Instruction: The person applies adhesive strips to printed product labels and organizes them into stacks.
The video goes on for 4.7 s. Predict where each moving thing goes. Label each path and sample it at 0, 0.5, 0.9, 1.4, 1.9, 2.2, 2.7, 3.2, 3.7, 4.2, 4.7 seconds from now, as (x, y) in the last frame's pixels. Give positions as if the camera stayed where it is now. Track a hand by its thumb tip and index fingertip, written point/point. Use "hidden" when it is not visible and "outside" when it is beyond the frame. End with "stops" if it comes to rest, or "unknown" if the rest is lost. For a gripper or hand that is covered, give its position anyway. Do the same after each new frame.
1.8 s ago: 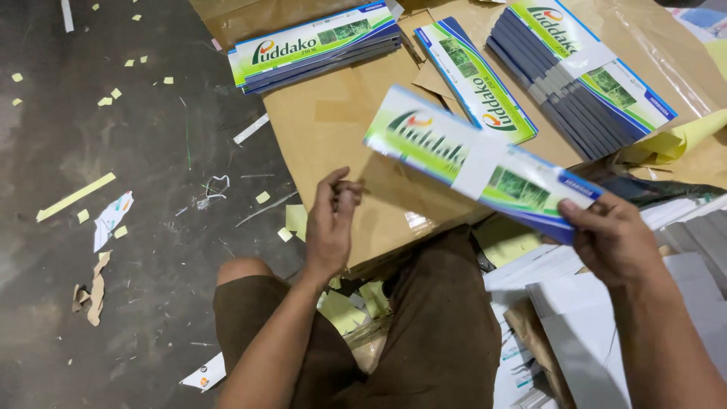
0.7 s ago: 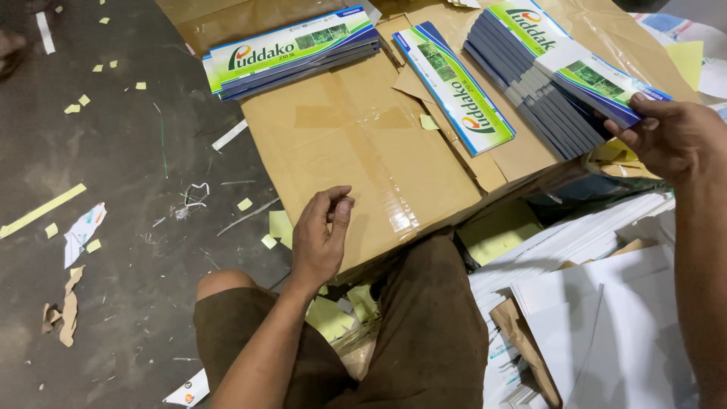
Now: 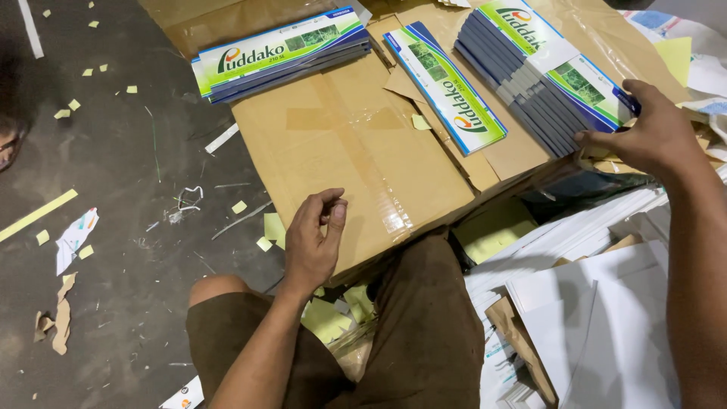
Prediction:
stack of loose Puddako labels: (445, 89) (445, 89) (445, 89) (445, 89) (443, 91) (443, 88) (422, 155) (366, 241) (361, 230) stops
thin set of Puddako labels: hidden hidden hidden hidden hidden hidden (358, 162) (315, 218) (320, 199) (317, 225) (326, 306)
left hand: (342, 205)/(339, 193) (342, 206)/(339, 196) (343, 205)/(341, 199) (341, 205)/(340, 199) (341, 206)/(339, 199) (357, 202)/(353, 198) (373, 202)/(378, 201) (284, 269)/(278, 255) (285, 243)/(281, 237) (274, 284)/(292, 265) (248, 322)/(260, 301)
right hand: (582, 143)/(633, 87) (494, 148)/(509, 121) (493, 160)/(492, 148) (471, 138)/(501, 127) (466, 142)/(499, 126) (469, 126)/(471, 129) (392, 224)/(385, 211) (429, 248)/(432, 229) (423, 241)/(424, 223) (389, 272)/(393, 227) (393, 302)/(388, 288)

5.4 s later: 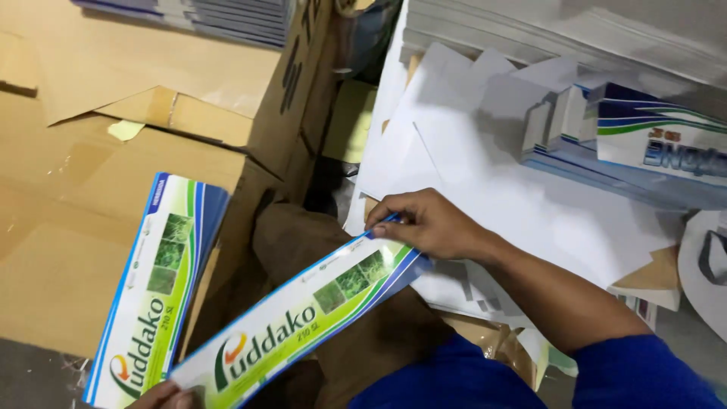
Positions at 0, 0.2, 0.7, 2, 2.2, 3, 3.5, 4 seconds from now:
stack of loose Puddako labels: (153, 293) (153, 293) (153, 293) (153, 293) (153, 293) (153, 293) (153, 293) (193, 290)
thin set of Puddako labels: (298, 320) (397, 203) (440, 198) stops
small batch of Puddako labels: hidden hidden hidden outside outside (123, 302) (134, 301) (162, 285)
left hand: (192, 371)/(187, 357) (225, 378)/(217, 357) (225, 394)/(218, 377) outside outside (163, 371)/(138, 344) outside (134, 386)/(144, 363)
right hand: (375, 236)/(369, 233) (478, 177)/(472, 161) (526, 202)/(529, 177) (330, 330)/(314, 320) (331, 328)/(313, 321) (328, 328)/(310, 321) (201, 204)/(186, 183) (206, 214)/(207, 186)

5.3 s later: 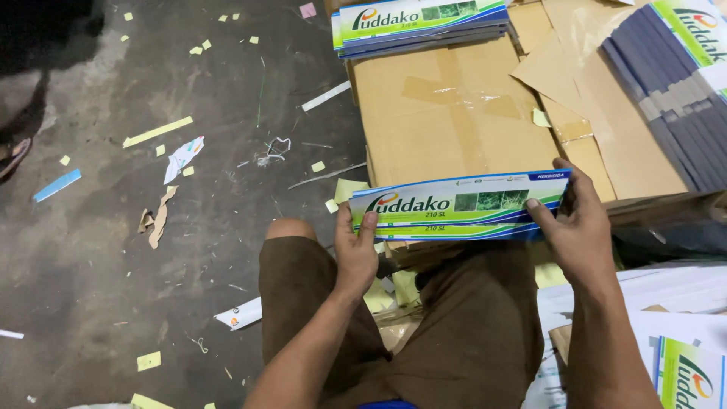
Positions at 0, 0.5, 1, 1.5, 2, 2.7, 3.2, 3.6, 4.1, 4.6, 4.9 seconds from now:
stack of loose Puddako labels: (460, 224) (486, 193) (487, 181) (441, 225) (438, 263) (461, 277) (446, 271) stops
small batch of Puddako labels: (460, 201) (486, 189) (487, 181) (441, 225) (438, 263) (461, 277) (446, 271) stops
left hand: (373, 213)/(371, 202) (397, 195)/(387, 171) (400, 187)/(383, 162) (363, 223)/(360, 207) (334, 245)/(354, 237) (371, 254)/(391, 256) (368, 256)/(396, 251) stops
right hand: (533, 201)/(563, 158) (559, 196)/(612, 155) (555, 194)/(578, 165) (535, 237)/(540, 214) (524, 272)/(517, 252) (537, 288)/(531, 268) (493, 272)/(481, 250) stops

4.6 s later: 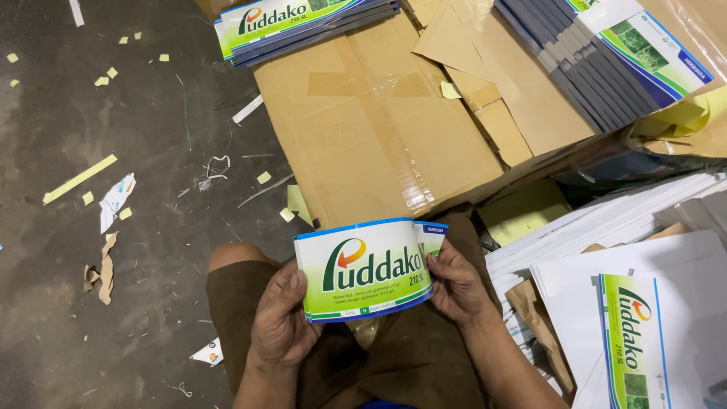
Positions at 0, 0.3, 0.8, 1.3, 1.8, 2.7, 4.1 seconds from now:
stack of loose Puddako labels: (383, 267) (382, 268) (382, 268) (382, 268) (381, 268) (457, 281) (453, 283)
small batch of Puddako labels: (383, 267) (382, 268) (382, 268) (382, 268) (381, 268) (457, 281) (453, 283)
left hand: (297, 272)/(328, 256) (296, 272)/(327, 255) (295, 272)/(326, 259) (296, 273)/(326, 260) (293, 274)/(324, 262) (410, 278)/(435, 270) (395, 277)/(416, 270)
right hand: (429, 256)/(416, 232) (429, 257)/(418, 232) (431, 256)/(417, 231) (432, 257)/(419, 232) (431, 258)/(419, 232) (436, 248)/(419, 246) (431, 241)/(412, 236)

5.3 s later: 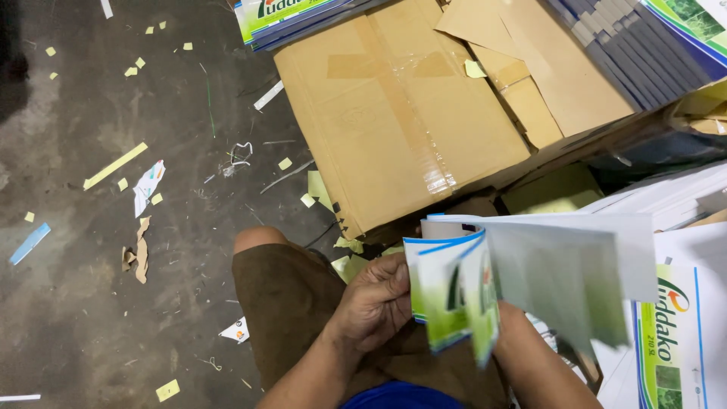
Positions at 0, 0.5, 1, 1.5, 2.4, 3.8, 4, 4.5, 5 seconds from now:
stack of loose Puddako labels: (475, 278) (429, 275) (403, 303) (418, 270) (412, 280) (389, 293) stops
small batch of Puddako labels: (475, 278) (429, 275) (403, 303) (418, 270) (412, 280) (389, 293) stops
left hand: (403, 272)/(426, 262) (349, 271)/(388, 249) (322, 302)/(378, 284) (315, 302)/(361, 286) (330, 270)/(340, 263) (382, 282)/(398, 281) stops
right hand: (457, 235)/(443, 227) (453, 241)/(441, 232) (446, 279)/(441, 227) (498, 246)/(498, 210) (512, 256)/(489, 243) (415, 278)/(395, 269) (418, 282)/(397, 271) (424, 286)/(404, 277) (425, 287)/(405, 278)

